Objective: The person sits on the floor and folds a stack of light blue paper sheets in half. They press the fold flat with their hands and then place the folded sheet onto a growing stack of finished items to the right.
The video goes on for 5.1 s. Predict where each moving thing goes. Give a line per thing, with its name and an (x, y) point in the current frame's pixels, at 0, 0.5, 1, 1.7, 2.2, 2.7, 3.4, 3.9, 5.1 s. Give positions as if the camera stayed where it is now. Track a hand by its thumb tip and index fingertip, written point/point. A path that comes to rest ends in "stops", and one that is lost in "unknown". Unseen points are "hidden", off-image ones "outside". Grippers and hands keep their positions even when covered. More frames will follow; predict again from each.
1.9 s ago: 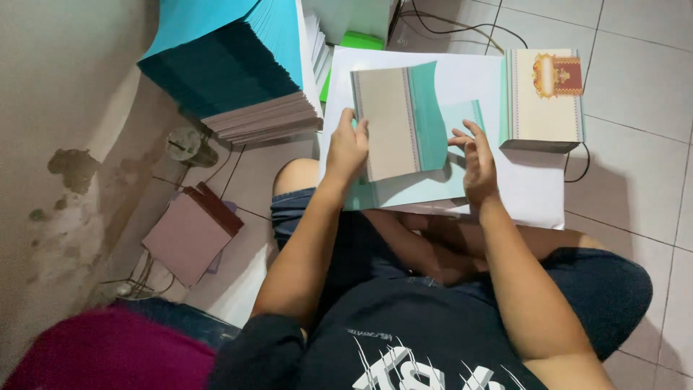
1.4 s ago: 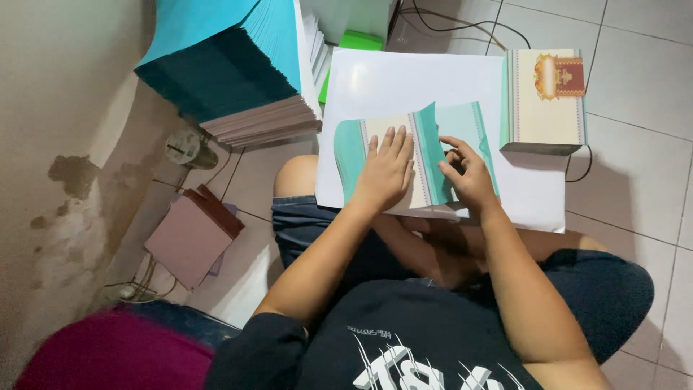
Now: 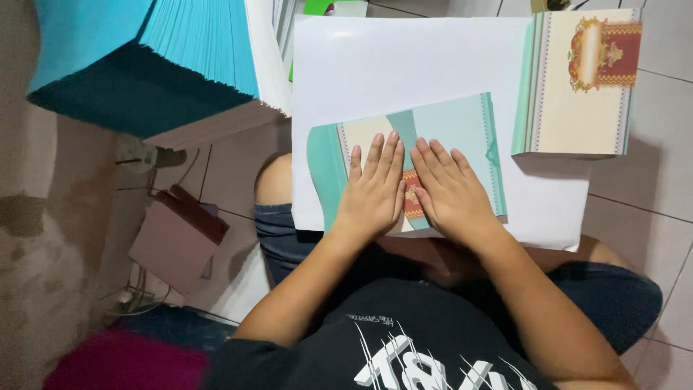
light blue and cream printed sheet: (383, 175) (385, 175) (398, 172) (390, 174) (383, 175) (384, 174) (387, 172) (385, 173) (585, 87)
left hand: (406, 181)/(402, 144) (399, 182)/(400, 145) (382, 182)/(389, 144) (388, 182)/(398, 165) (397, 184)/(402, 151) (393, 181)/(392, 146) (390, 180)/(391, 145) (383, 242)/(402, 193) (437, 220)/(431, 173)
right hand: (416, 190)/(413, 152) (417, 233)/(421, 194) (449, 213)/(455, 152) (442, 206)/(435, 169) (425, 219)/(418, 185) (398, 174)/(405, 133) (397, 157)/(400, 117) (459, 208)/(441, 175) (630, 111)/(645, 112)

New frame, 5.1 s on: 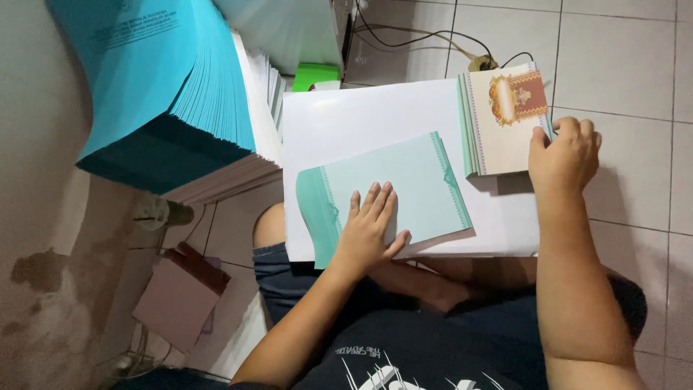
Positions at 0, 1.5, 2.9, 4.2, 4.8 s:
light blue and cream printed sheet: (390, 195) (338, 212) (355, 206) (346, 220) (350, 218)
left hand: (407, 233)/(395, 193) (375, 214)/(362, 183) (373, 221)/(388, 191) (371, 208)/(367, 180) (371, 210)/(368, 181)
right hand: (543, 130)/(554, 130) (382, 226)/(379, 197) (405, 198)/(411, 160) (398, 210)/(379, 204) (385, 194)/(371, 167)

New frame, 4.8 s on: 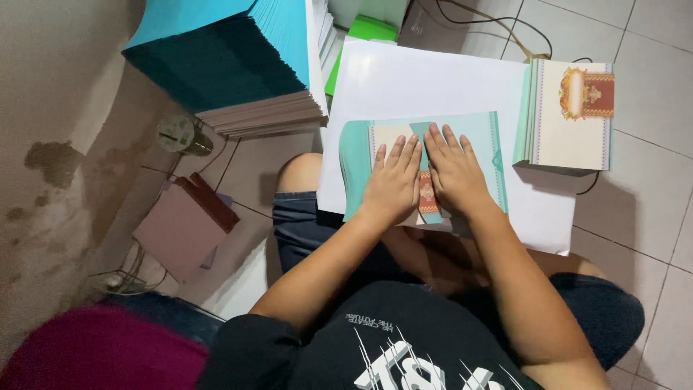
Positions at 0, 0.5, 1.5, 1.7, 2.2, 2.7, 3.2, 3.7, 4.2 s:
light blue and cream printed sheet: (405, 174) (406, 174) (413, 170) (409, 171) (399, 171) (400, 172) (401, 172) (401, 171) (437, 179)
left hand: (417, 175)/(421, 145) (417, 180)/(421, 148) (411, 176)/(432, 154) (408, 177)/(427, 166) (413, 177)/(416, 147) (412, 173)/(412, 144) (410, 174)/(410, 144) (429, 210)/(423, 158) (434, 205)/(446, 202)
right hand: (431, 164)/(424, 134) (433, 174)/(423, 141) (448, 189)/(454, 161) (448, 185)/(448, 167) (424, 204)/(425, 172) (419, 173)/(422, 141) (415, 153)/(416, 123) (436, 174)/(446, 142) (461, 200)/(460, 167)

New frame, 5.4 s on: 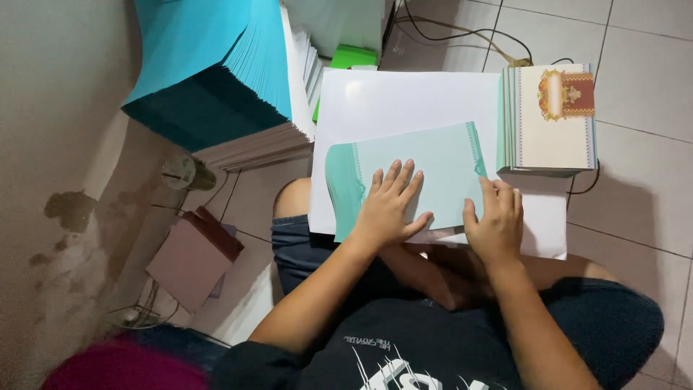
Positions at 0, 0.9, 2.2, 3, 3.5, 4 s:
light blue and cream printed sheet: (409, 182) (384, 196) (393, 183) (387, 181) (396, 186) (415, 193)
left hand: (432, 217)/(423, 175) (429, 216)/(420, 177) (403, 184)/(395, 155) (400, 185)/(395, 156) (410, 234)/(428, 186) (367, 158)/(371, 152)
right hand: (470, 200)/(482, 181) (481, 194)/(475, 180) (406, 173)/(406, 142) (406, 164)/(410, 131) (459, 180)/(462, 155) (464, 184)/(449, 189)

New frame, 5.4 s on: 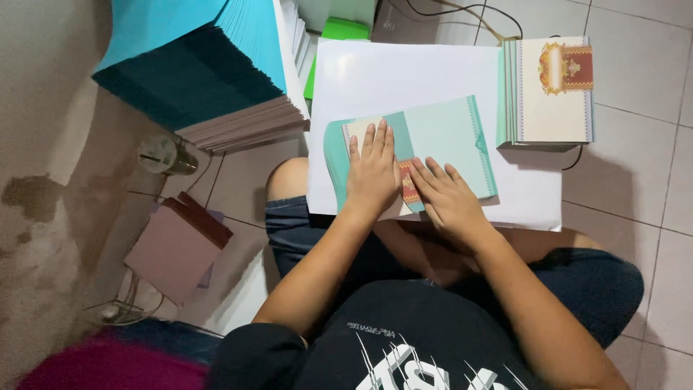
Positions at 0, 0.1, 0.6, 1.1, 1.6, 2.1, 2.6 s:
left hand: (394, 159)/(392, 129) (394, 160)/(392, 129) (382, 161)/(386, 131) (387, 160)/(391, 143) (399, 165)/(417, 158) (397, 163)/(413, 155) (400, 163)/(407, 152)
right hand: (428, 203)/(409, 170) (429, 204)/(410, 171) (416, 172)/(399, 140) (406, 197)/(417, 157) (429, 175)/(426, 152) (415, 171)/(405, 160) (424, 182)/(407, 168)

